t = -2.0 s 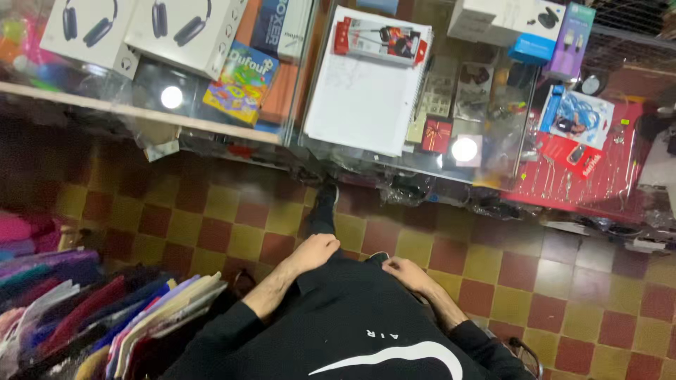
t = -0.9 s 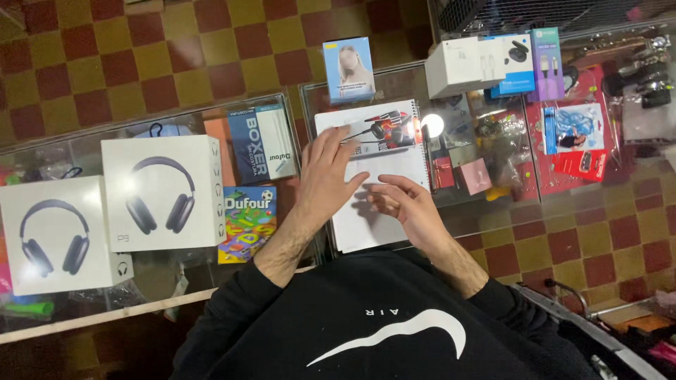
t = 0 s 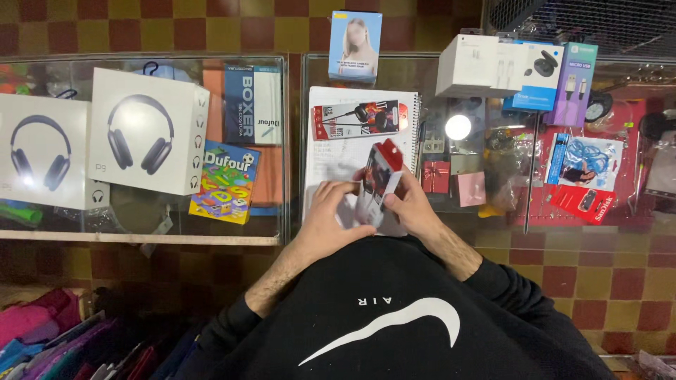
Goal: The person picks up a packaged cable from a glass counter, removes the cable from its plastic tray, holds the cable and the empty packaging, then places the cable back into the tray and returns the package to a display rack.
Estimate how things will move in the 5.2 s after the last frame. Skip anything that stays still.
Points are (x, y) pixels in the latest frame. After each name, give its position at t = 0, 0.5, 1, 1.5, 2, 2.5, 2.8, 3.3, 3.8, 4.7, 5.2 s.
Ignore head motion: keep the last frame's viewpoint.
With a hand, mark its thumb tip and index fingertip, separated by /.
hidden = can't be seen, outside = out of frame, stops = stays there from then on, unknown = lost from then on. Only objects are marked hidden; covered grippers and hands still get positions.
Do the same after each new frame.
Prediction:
red and white earphone box: (379, 182) (377, 211) (371, 223) (364, 211) (364, 207) (361, 210) (363, 211) (365, 213) (366, 209) (374, 222) (376, 222)
left hand: (374, 229)/(359, 189) (368, 215)/(372, 195) (354, 211)/(342, 212) (349, 203)/(350, 205) (347, 203)/(346, 207) (361, 229)/(349, 187) (367, 236)/(354, 214) (366, 234)/(352, 226) (373, 228)/(357, 190) (384, 245)/(366, 190) (390, 241)/(373, 213)
right hand: (379, 201)/(370, 162) (371, 230)/(360, 190) (366, 233)/(345, 200) (364, 231)/(349, 186) (362, 236)/(359, 185) (360, 239)/(359, 187) (357, 238)/(357, 189) (357, 240)/(355, 190) (361, 234)/(365, 184) (384, 242)/(380, 206) (377, 229)/(383, 218)

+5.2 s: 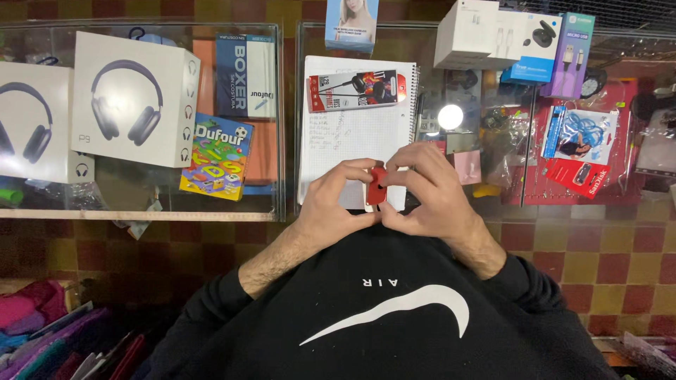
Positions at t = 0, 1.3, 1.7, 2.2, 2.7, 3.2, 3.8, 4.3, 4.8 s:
red and white earphone box: (375, 190) (370, 186) (377, 179) (380, 138) (388, 138) (389, 131) (383, 138) (408, 145) (408, 145)
coiled black earphone cable: hidden hidden hidden hidden hidden (350, 151) (342, 155) (331, 153) (354, 164)
left hand: (389, 209)/(372, 179) (348, 130)/(345, 140) (351, 165)/(353, 139) (373, 184)/(361, 139) (378, 176)/(370, 132) (379, 173)/(372, 119) (340, 156)/(335, 137) (329, 155)/(328, 151) (353, 161)/(352, 160)
right hand: (376, 195)/(382, 184) (369, 161)/(343, 131) (358, 198)/(354, 152) (364, 173)/(375, 125) (368, 175)/(378, 122) (363, 172)/(377, 108) (379, 157)/(383, 118) (372, 161)/(372, 157) (361, 183)/(365, 167)

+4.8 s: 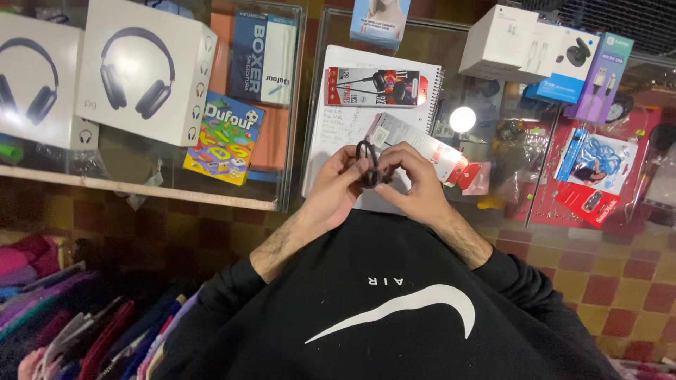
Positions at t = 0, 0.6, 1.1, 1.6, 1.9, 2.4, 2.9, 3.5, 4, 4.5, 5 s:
coiled black earphone cable: (367, 164) (358, 173) (368, 182) (354, 175) (352, 169) (361, 148) (359, 161) (352, 167) (356, 181) stops
left hand: (366, 160)/(365, 159) (352, 168)/(356, 158) (375, 176)/(371, 150) (354, 172)/(355, 176) (352, 160)/(356, 167) (357, 150)/(361, 158) (363, 167)/(351, 167) (360, 164)/(343, 165) (356, 174)/(356, 179) (367, 186)/(352, 191) (350, 184)/(356, 182)
right hand: (372, 183)/(378, 167) (366, 199)/(377, 185) (396, 184)/(395, 185) (395, 182)/(388, 174) (371, 187)/(363, 170) (372, 180)/(373, 142) (384, 164)/(394, 149) (365, 176)/(367, 166) (360, 195)/(364, 189) (367, 197)/(366, 179) (387, 174)/(384, 165)

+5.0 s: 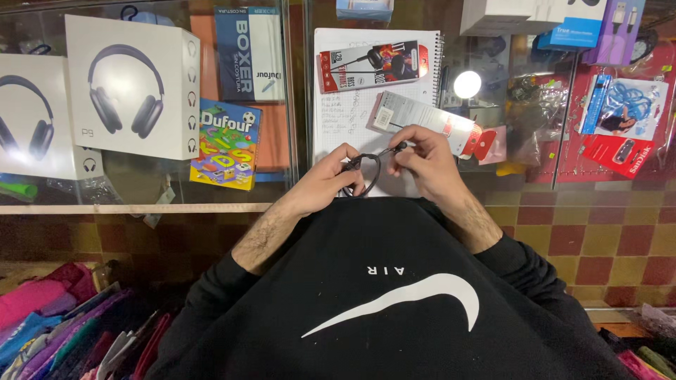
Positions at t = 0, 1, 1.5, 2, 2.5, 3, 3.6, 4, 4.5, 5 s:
coiled black earphone cable: (363, 172) (352, 168) (357, 177) (356, 171) (358, 167) (355, 169) (352, 168) (351, 168) (355, 160) (362, 153)
left hand: (358, 172)/(364, 169) (343, 151)/(353, 167) (351, 153)/(365, 158) (363, 166)/(362, 168) (365, 156)/(368, 146) (367, 154)/(368, 144) (359, 155)/(364, 140) (360, 156)/(363, 144) (341, 139)/(337, 129) (365, 167)/(364, 158)
right hand: (394, 156)/(390, 146) (372, 171)/(366, 163) (369, 168)/(367, 175) (375, 165)/(369, 154) (374, 165)/(375, 151) (372, 159)/(371, 145) (374, 155)/(368, 144) (370, 156)/(366, 146) (368, 161)/(370, 137) (379, 150)/(375, 144)

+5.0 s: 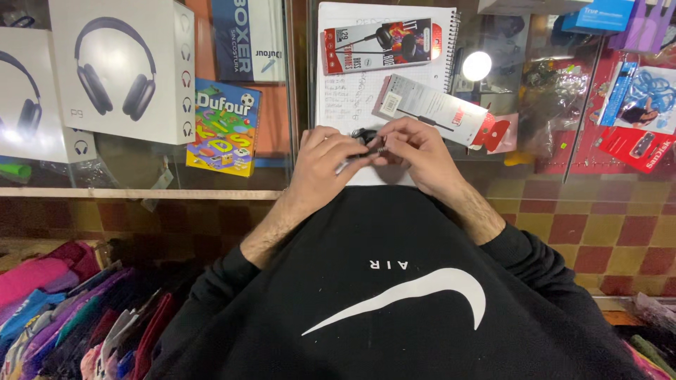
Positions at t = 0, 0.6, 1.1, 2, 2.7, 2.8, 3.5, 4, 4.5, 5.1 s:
coiled black earphone cable: (365, 142) (354, 157) (356, 156) (368, 154) (374, 160) (375, 159) (374, 153) (372, 156) (371, 159) (380, 146)
left hand: (368, 158)/(368, 149) (370, 149)/(371, 145) (368, 148)/(371, 145) (362, 154)/(364, 141) (361, 153)/(358, 139) (361, 151)/(359, 140) (375, 153)/(371, 151) (372, 155)/(367, 154) (375, 158)/(367, 159) (376, 170)/(365, 134)
right hand: (384, 140)/(379, 133) (376, 153)/(376, 147) (381, 150)/(382, 146) (379, 151)/(373, 145) (371, 160)/(373, 139) (373, 163)/(378, 140) (378, 154)/(389, 135) (377, 152)/(378, 141) (380, 155)/(376, 144) (388, 142)/(392, 129)

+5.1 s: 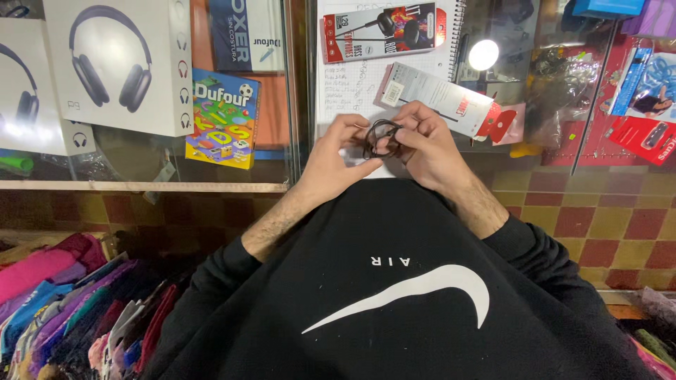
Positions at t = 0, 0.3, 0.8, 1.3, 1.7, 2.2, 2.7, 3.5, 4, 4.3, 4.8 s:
coiled black earphone cable: (382, 138) (384, 130) (374, 148) (349, 149) (347, 157) (377, 162) (446, 157) (490, 151) (464, 132) (452, 127) (442, 124)
left hand: (379, 162)/(367, 126) (369, 145)/(364, 146) (328, 125)/(341, 131) (343, 140)/(347, 133) (348, 149)/(351, 143) (367, 167)/(380, 165) (447, 161)/(451, 160) (473, 155)/(468, 139) (453, 133)/(465, 116) (431, 137)/(439, 111) (433, 131)/(429, 121)
right hand: (391, 134)/(395, 120) (396, 125)/(407, 111) (391, 142)/(384, 122) (361, 151)/(368, 133) (359, 158)/(370, 144) (393, 156)/(397, 142) (451, 168)/(461, 137) (506, 149)/(514, 135) (483, 140)/(491, 116) (468, 132)/(475, 104) (463, 127)/(477, 103)

